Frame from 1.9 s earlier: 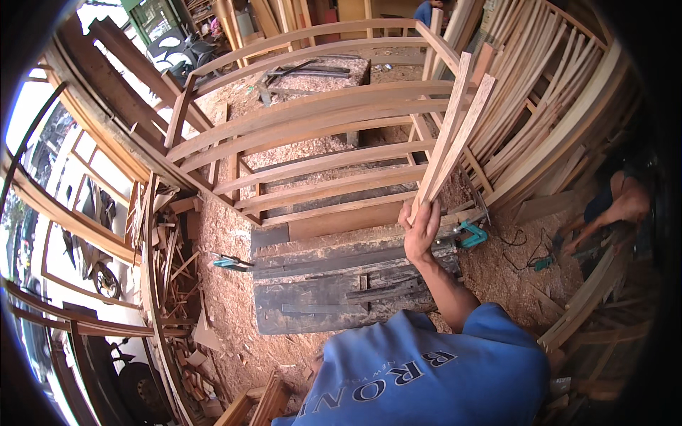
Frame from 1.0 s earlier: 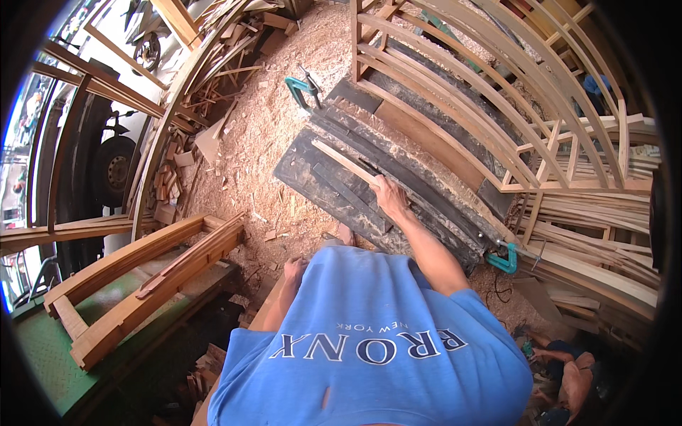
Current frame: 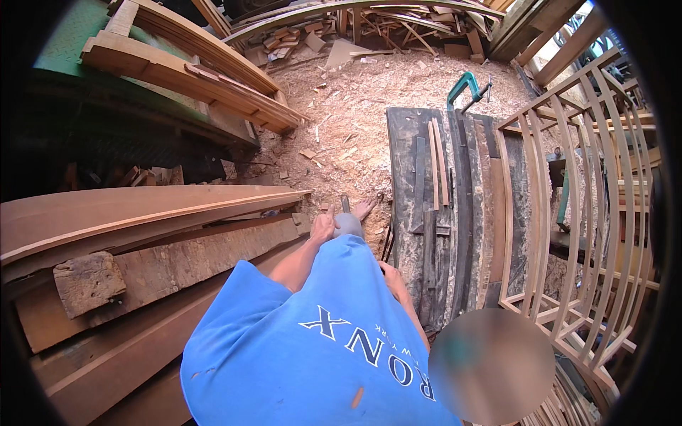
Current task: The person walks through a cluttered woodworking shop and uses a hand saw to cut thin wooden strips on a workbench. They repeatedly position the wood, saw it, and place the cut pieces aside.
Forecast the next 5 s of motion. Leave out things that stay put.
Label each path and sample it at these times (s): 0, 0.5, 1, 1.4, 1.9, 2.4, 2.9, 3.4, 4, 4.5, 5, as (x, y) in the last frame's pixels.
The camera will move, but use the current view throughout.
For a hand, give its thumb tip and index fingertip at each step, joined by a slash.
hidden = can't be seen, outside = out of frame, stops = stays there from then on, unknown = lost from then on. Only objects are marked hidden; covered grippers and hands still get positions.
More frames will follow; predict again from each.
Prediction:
long thin wooden strip: (247, 93) (247, 93) (247, 93) (245, 97) (244, 74) (357, 47) (359, 113) (368, 138) (378, 147) (403, 160) (410, 141)
left hand: (335, 208)/(336, 218) (294, 200)/(292, 194) (258, 99)/(260, 94) (241, 100)/(241, 99) (246, 72)/(240, 72) (276, 96)/(268, 106) (304, 125)/(305, 122) (327, 120)/(337, 111) (382, 153)/(373, 155) (406, 185)/(408, 181) (420, 178)/(417, 175)
right hand: (377, 269)/(375, 264) (359, 277)/(360, 272) (344, 225)/(347, 225) (358, 204)/(360, 204) (359, 188)/(361, 189) (366, 117)/(373, 120) (484, 113)/(475, 103) (451, 186)/(453, 182) (428, 191)/(436, 190) (448, 247)/(444, 241) (445, 248)/(432, 234)

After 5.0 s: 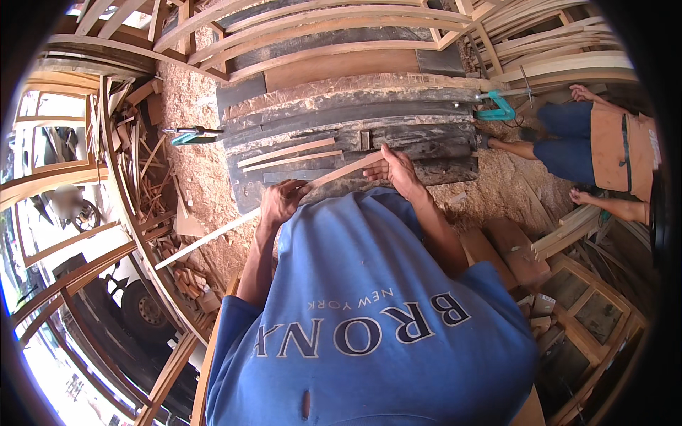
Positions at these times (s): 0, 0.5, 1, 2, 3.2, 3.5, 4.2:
long thin wooden strip: (272, 206) (288, 198) (304, 215) (312, 220) (370, 231) (365, 235) (246, 211)
hand saw with dark blade: (396, 150) (396, 150) (396, 150) (394, 151) (489, 147) (462, 118) (350, 116)
short reddish wooden strip: hidden hidden hidden hidden (427, 186) (382, 167) (294, 157)
left hand: (310, 187)/(306, 185) (317, 185)/(311, 183) (345, 192)/(339, 189) (348, 195)/(343, 204) (391, 211)/(382, 212) (380, 227)/(374, 222) (245, 192)/(248, 187)
right hand: (385, 143)/(369, 156) (437, 169)/(440, 145) (401, 159)/(397, 156) (443, 171)/(442, 151) (463, 195)/(468, 191) (433, 167)/(438, 161) (348, 166)/(350, 157)

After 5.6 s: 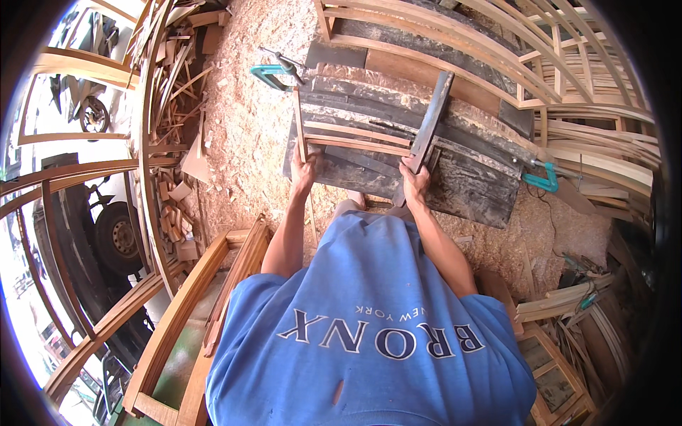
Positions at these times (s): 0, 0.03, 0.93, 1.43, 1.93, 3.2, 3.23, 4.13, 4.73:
long thin wooden strip: (305, 165) (305, 162) (298, 158) (302, 161) (303, 147) (267, 204) (264, 205) (282, 191) (272, 208)
hand saw with dark blade: (425, 133) (426, 130) (428, 126) (425, 125) (434, 120) (437, 108) (439, 109) (438, 121) (430, 128)
short reddish wooden strip: (356, 142) (356, 138) (360, 146) (359, 138) (360, 132) (351, 182) (349, 181) (362, 170) (327, 172)
left hand: (312, 155)/(303, 137) (313, 156)/(304, 137) (309, 149)/(306, 139) (308, 153)/(302, 135) (311, 140)/(300, 116) (281, 191)/(292, 195) (278, 191)/(290, 194) (286, 171)/(295, 164) (275, 188)/(282, 182)
right hand: (401, 163)/(406, 157) (401, 163)/(406, 156) (406, 162)/(412, 155) (403, 155)/(406, 152) (409, 156)/(413, 149) (416, 161)/(415, 159) (416, 158)/(415, 156) (435, 172)/(445, 168) (376, 181)/(371, 157)

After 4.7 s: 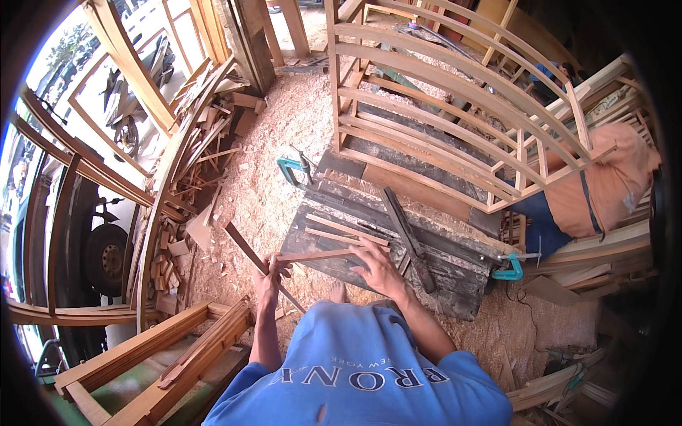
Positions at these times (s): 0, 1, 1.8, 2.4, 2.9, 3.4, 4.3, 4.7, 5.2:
long thin wooden strip: (267, 273) (250, 335) (249, 316) (366, 277) (355, 268) (353, 282) (418, 291) (405, 291) (411, 293)
hand saw with dark blade: (408, 239) (408, 239) (408, 239) (408, 239) (408, 239) (410, 244) (498, 338) (509, 328) (496, 335)
short reddish wooden strip: (318, 255) (299, 290) hidden hidden hidden hidden hidden hidden hidden
left hand: (274, 257)/(280, 255) (245, 321)/(253, 317) (247, 302)/(254, 301) (383, 275)/(382, 267) (373, 276)/(387, 270) (367, 289)/(384, 286) (443, 303)/(456, 298) (429, 302)/(439, 297) (469, 315)/(472, 310)
right hand: (355, 269)/(353, 249) (306, 296)/(310, 302) (209, 284)/(196, 253) (456, 254)/(452, 253) (430, 283)/(440, 278) (416, 294)/(428, 284) (472, 364)/(471, 367) (477, 356)/(478, 355) (479, 366)/(489, 355)

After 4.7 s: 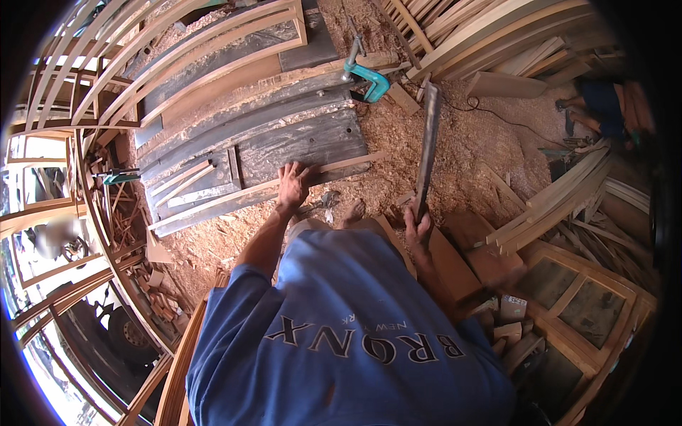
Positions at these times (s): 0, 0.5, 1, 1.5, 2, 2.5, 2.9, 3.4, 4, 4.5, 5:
long thin wooden strip: (266, 186) (265, 186) (259, 194) (261, 200) (262, 202) (263, 203) (261, 205) (263, 202) (263, 203) (266, 201) (258, 207)
hand saw with dark blade: (426, 154) (411, 174) (397, 174) (396, 170) (398, 187) (398, 182) (396, 179) (393, 173) (397, 185) (393, 176) (415, 188)
left hand: (306, 179)/(315, 165) (374, 162)/(375, 153) (370, 168)/(371, 165) (373, 170)/(375, 170) (374, 169)/(372, 172) (370, 178)/(372, 171) (369, 176)/(376, 172) (372, 176)/(378, 170) (372, 182)/(376, 171) (372, 176)/(378, 171) (377, 182)/(385, 169)
right hand: (408, 209)/(413, 206) (420, 221)/(427, 200) (408, 230)/(410, 206) (412, 232)/(414, 201) (414, 254)/(412, 228) (416, 247)/(415, 215) (414, 243)/(415, 211) (407, 239)/(412, 211) (411, 241)/(412, 215) (401, 222)/(408, 196) (413, 213)/(414, 214)

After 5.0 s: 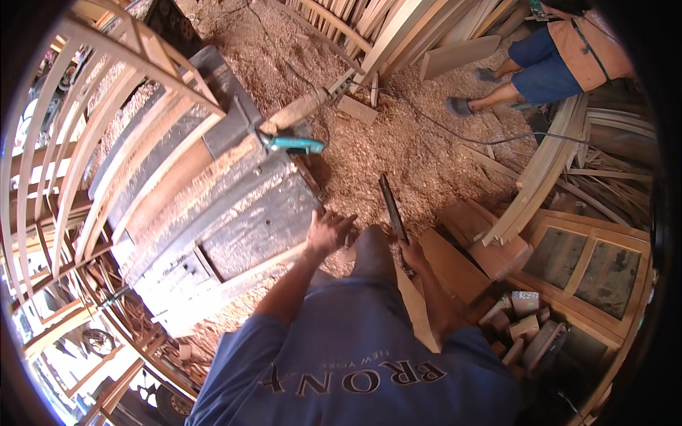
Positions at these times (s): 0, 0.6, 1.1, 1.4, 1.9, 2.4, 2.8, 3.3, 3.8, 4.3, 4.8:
short thin wooden strip: (167, 285) (167, 285) (167, 285) (167, 285) (167, 285) (167, 285) (167, 285) (171, 282) (297, 272) (315, 233) (316, 230)
long thin wooden strip: (250, 275) (227, 312) (240, 315) (241, 309) (252, 271) (245, 253) (245, 253) (245, 253) (245, 253) (247, 256) (244, 261)
hand saw with dark blade: (394, 213) (340, 123) (382, 184) (402, 210) (398, 188) (275, 194) (235, 213) (230, 219) stops
left hand: (350, 231)/(355, 215) (343, 248)/(345, 241) (342, 253)/(351, 238) (344, 247)/(352, 230) (355, 222)/(362, 209) (236, 278)/(233, 270) (183, 284)/(180, 273) (184, 288)/(182, 277) (279, 291)/(276, 284) (291, 246)/(290, 239) (299, 243)/(295, 233)
right hand: (399, 241)/(400, 240) (344, 128)/(344, 128) (383, 194)/(382, 197) (403, 216)/(403, 223) (400, 229)/(405, 229) (332, 208)/(330, 195) (274, 211)/(269, 186) (188, 275)/(185, 269) (322, 263)/(317, 253) (351, 220)/(352, 207) (340, 216)/(339, 210)

